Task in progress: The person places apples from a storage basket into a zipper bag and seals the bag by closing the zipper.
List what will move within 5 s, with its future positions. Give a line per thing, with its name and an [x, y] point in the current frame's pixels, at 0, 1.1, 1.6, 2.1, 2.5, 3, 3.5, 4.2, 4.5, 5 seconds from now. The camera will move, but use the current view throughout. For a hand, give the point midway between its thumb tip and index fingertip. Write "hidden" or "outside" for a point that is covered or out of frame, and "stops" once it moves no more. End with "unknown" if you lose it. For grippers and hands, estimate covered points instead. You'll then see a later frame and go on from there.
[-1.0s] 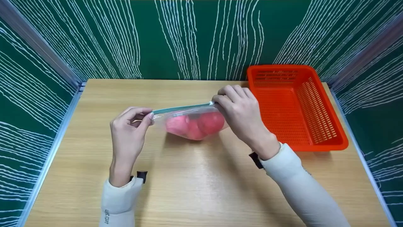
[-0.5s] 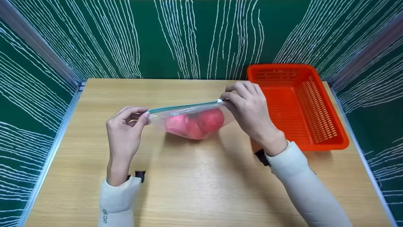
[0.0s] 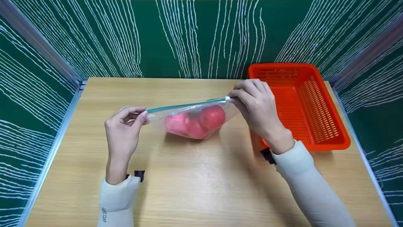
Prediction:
clear zipper bag with green print, holding red apples: [193, 119] [195, 118] [199, 119] [207, 121] [211, 123] [209, 126] [209, 131] [215, 135] [211, 132] [193, 121]
left hand: [155, 110] [154, 111] [165, 119] [183, 128] [198, 134] [217, 146] [185, 115] [188, 131] [179, 127] [153, 121]
right hand: [237, 94] [251, 88] [255, 84] [258, 85] [254, 91] [245, 103] [249, 105] [248, 103] [246, 98] [239, 97]

